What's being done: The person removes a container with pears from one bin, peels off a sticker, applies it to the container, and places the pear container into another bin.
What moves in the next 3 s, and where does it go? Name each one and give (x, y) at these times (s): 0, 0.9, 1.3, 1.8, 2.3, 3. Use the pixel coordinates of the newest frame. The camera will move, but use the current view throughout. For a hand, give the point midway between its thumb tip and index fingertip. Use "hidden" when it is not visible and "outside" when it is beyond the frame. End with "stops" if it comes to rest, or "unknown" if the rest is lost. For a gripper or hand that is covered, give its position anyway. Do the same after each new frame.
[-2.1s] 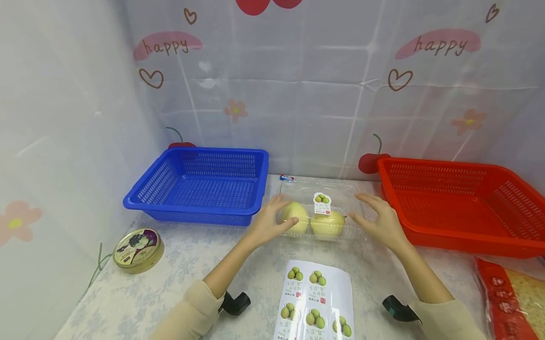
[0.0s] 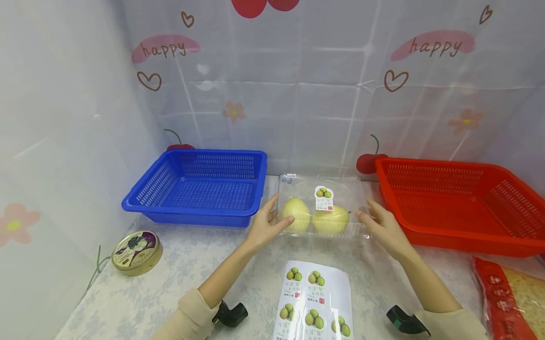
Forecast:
clear plastic container of pears: (323, 207) (332, 191) (347, 184) (371, 175) (395, 170) (420, 170)
left hand: (287, 205) (293, 192) (305, 185) (329, 176) (351, 172) (376, 174)
right hand: (364, 205) (375, 188) (393, 180) (423, 171) unknown

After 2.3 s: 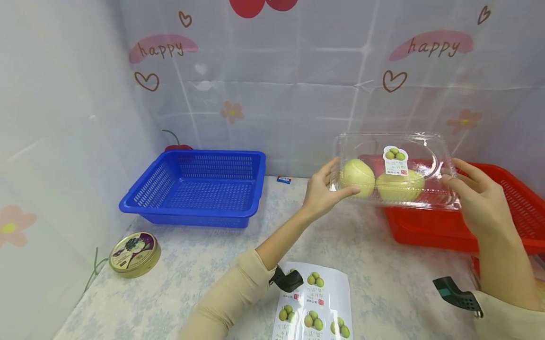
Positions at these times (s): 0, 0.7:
clear plastic container of pears: (393, 171) (419, 170)
left hand: (350, 172) (375, 175)

